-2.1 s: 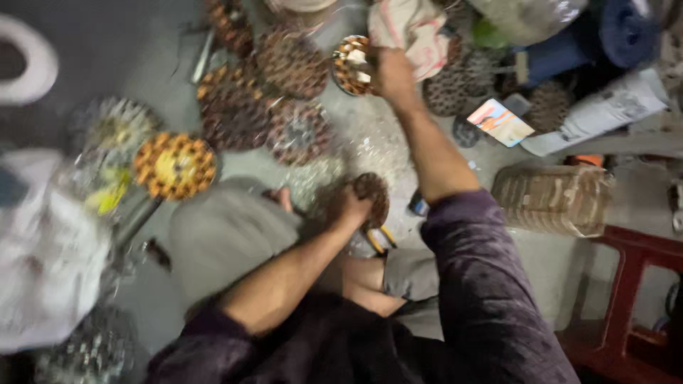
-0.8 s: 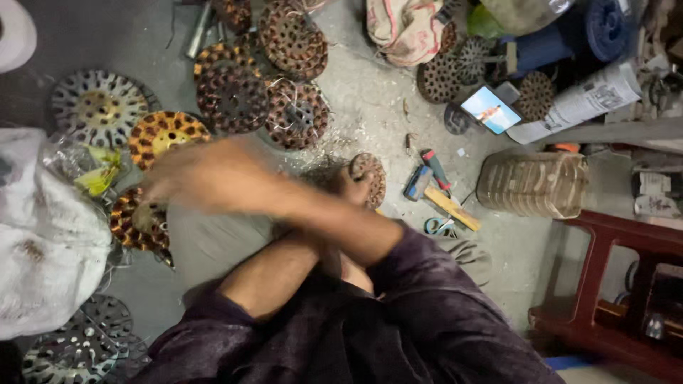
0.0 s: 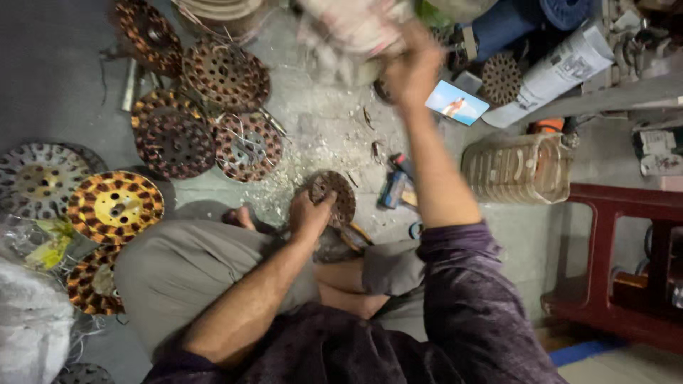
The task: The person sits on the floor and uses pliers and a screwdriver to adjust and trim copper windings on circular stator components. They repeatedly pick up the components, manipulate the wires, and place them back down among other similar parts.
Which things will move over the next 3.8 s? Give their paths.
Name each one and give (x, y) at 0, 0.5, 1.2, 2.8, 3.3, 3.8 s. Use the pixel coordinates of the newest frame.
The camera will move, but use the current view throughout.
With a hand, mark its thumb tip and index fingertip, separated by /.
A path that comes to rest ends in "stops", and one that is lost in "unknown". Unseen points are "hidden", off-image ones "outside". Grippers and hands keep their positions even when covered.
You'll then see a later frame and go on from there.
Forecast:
rusty brown stator disc: (330, 198) (328, 195) (328, 198) (323, 189) (335, 185) (335, 188)
smartphone with lit screen: (457, 102) (457, 102) (457, 103) (311, 13) stops
dark round phone stand: (424, 116) (424, 116) (431, 117) (295, 45) stops
left hand: (335, 192)/(320, 193) (331, 189)/(320, 188) (330, 193)/(319, 191) (326, 184)/(310, 185) (331, 181)/(319, 178) (337, 192)/(326, 176)
right hand: (406, 41)/(405, 26) (569, 70)/(561, 72) (462, 111)/(464, 96) (308, 59)/(301, 46) outside outside

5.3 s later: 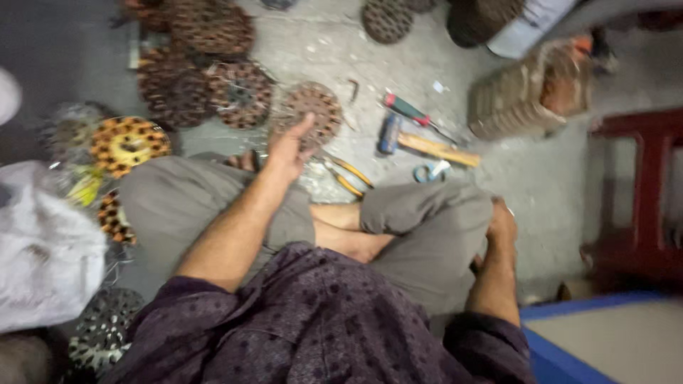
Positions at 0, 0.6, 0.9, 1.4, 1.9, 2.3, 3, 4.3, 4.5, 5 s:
rusty brown stator disc: (308, 115) (309, 113) (307, 108) (310, 107) (331, 124) (333, 126) (329, 118) (317, 114) (320, 113) (325, 119)
teal-handled pliers: hidden (375, 168) (350, 162) (349, 162) (350, 188) (360, 180) (577, 119) (358, 165) stops
left hand: (311, 119)/(302, 111) (311, 115)/(298, 105) (308, 112)/(281, 108) (314, 113)/(302, 100) (326, 126)/(327, 112) (330, 127)/(327, 112) (325, 118)/(322, 111) (321, 118)/(312, 104) (320, 120)/(289, 111) (328, 120)/(319, 109)
right hand: (479, 198)/(490, 199) (369, 178)/(374, 163) (344, 171)/(354, 173) (343, 165)/(356, 174) (359, 173)/(355, 205) (356, 188)/(358, 204) (568, 121)/(579, 127) (350, 172)/(360, 183) (347, 169)/(358, 181) (347, 171)/(353, 187)

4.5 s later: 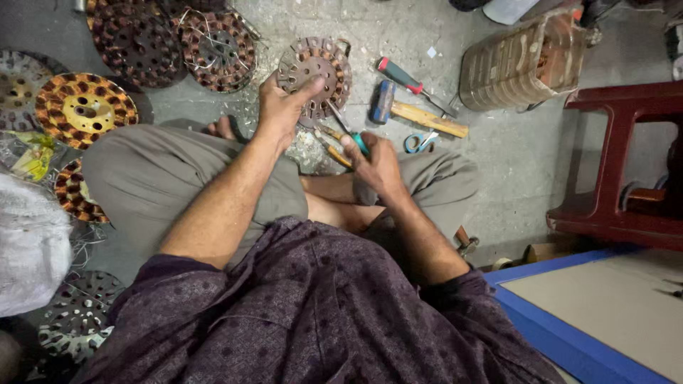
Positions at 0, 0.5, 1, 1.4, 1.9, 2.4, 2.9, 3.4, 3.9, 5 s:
rusty brown stator disc: (314, 77) (324, 85) (307, 86) (322, 89) (317, 86) (327, 90) (335, 95) (315, 85) (314, 86) (331, 91)
teal-handled pliers: (352, 135) (352, 135) (550, 102) (472, 107) (361, 140) (354, 146) (363, 156) (580, 94) (391, 145) (355, 152)
left hand: (316, 85)/(278, 73) (328, 86)/(316, 73) (313, 88)/(294, 72) (331, 91)/(320, 70) (324, 89)/(297, 66) (333, 95)/(322, 67) (336, 96)/(327, 77) (315, 85)/(303, 73) (321, 88)/(308, 68) (333, 97)/(326, 70)
right hand: (347, 141)/(356, 154) (345, 143)/(350, 160) (532, 108)/(562, 99) (458, 118)/(458, 121) (353, 150)/(361, 159) (361, 147)/(358, 169) (357, 167)/(357, 181) (557, 111)/(571, 104) (385, 153)/(382, 159) (369, 145)/(361, 177)

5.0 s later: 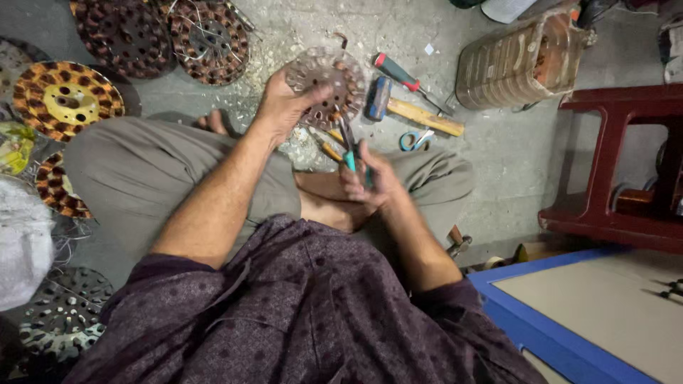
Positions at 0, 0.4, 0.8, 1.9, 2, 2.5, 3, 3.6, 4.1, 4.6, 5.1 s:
rusty brown stator disc: (326, 86) (326, 90) (309, 87) (312, 82) (316, 84) (332, 95) (298, 89) (313, 86) (308, 83) (309, 82) (327, 94)
teal-handled pliers: (350, 149) (353, 180) (534, 118) (351, 140) (343, 153) (346, 168) (419, 153) (424, 129) (357, 141) (350, 142) (345, 159)
left hand: (328, 92)/(321, 65) (325, 91)/(319, 70) (314, 91)/(309, 78) (321, 87)/(306, 64) (322, 88)/(308, 64) (326, 96)/(330, 71) (303, 86)/(281, 74) (322, 85)/(306, 63) (316, 84)/(271, 61) (317, 85)/(280, 53) (330, 94)/(318, 64)
right hand: (364, 142)/(356, 175) (348, 188)/(350, 192) (515, 118)/(519, 122) (346, 144)/(349, 159) (356, 143)/(343, 168) (364, 155)/(363, 188) (406, 162)/(411, 156) (414, 134)/(414, 140) (354, 152)/(363, 163) (343, 149)/(350, 163) (358, 152)/(355, 182)

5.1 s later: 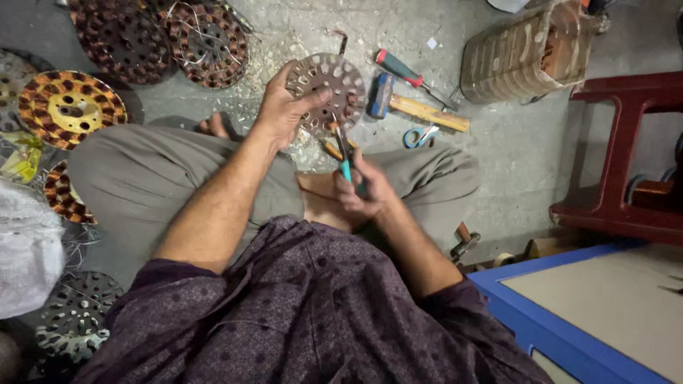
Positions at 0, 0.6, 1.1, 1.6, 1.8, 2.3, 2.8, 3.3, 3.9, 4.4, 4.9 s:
rusty brown stator disc: (326, 94) (302, 84) (308, 80) (310, 83) (311, 82) (330, 98) (302, 84) (304, 78) (310, 77) (324, 89) (298, 80)
teal-handled pliers: (346, 160) (495, 122) (436, 127) (359, 138) (349, 140) (351, 167) (548, 111) (412, 136) (351, 136) (344, 158) (392, 156)
left hand: (328, 94)/(316, 64) (310, 84)/(287, 65) (315, 82)/(304, 63) (316, 84)/(288, 58) (318, 86)/(293, 52) (328, 104)/(324, 66) (307, 80)/(294, 64) (314, 79)/(293, 56) (317, 85)/(286, 51) (329, 93)/(319, 64) (305, 80)/(263, 67)
right hand: (359, 153)/(356, 182) (481, 130)/(486, 123) (427, 132)/(430, 138) (352, 146)/(361, 157) (350, 143)/(348, 162) (363, 148)/(358, 182) (529, 113)/(547, 104) (406, 143)/(409, 145) (345, 142)/(349, 155) (358, 149)/(348, 178) (384, 163)/(384, 166)

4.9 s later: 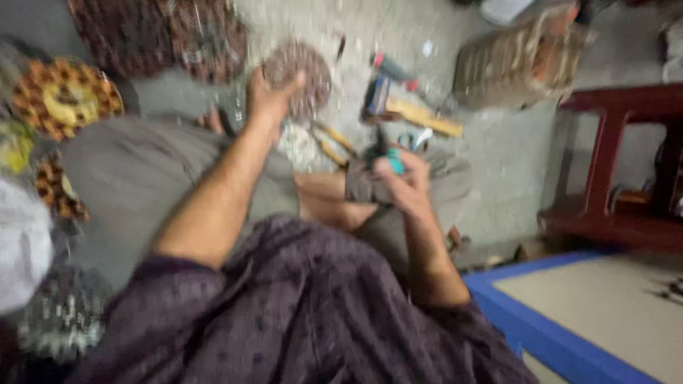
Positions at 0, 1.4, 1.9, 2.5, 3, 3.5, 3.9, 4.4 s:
rusty brown stator disc: (297, 78) (308, 76) (320, 79) (300, 80) (283, 77) outside outside outside
teal-handled pliers: (388, 155) (353, 134) (346, 139) (439, 138) (444, 111) (381, 128) stops
left hand: (304, 78)/(262, 64) (314, 79)/(295, 55) (322, 85)/(313, 62) (306, 74)/(289, 58) (292, 65)/(277, 61) outside outside unknown
right hand: (381, 161)/(380, 164) (349, 145)/(357, 156) (347, 146)/(344, 165) (429, 148)/(427, 155) (438, 119)/(444, 126) (312, 162)/(314, 155) (283, 188)/(287, 182) (295, 218)/(304, 204)

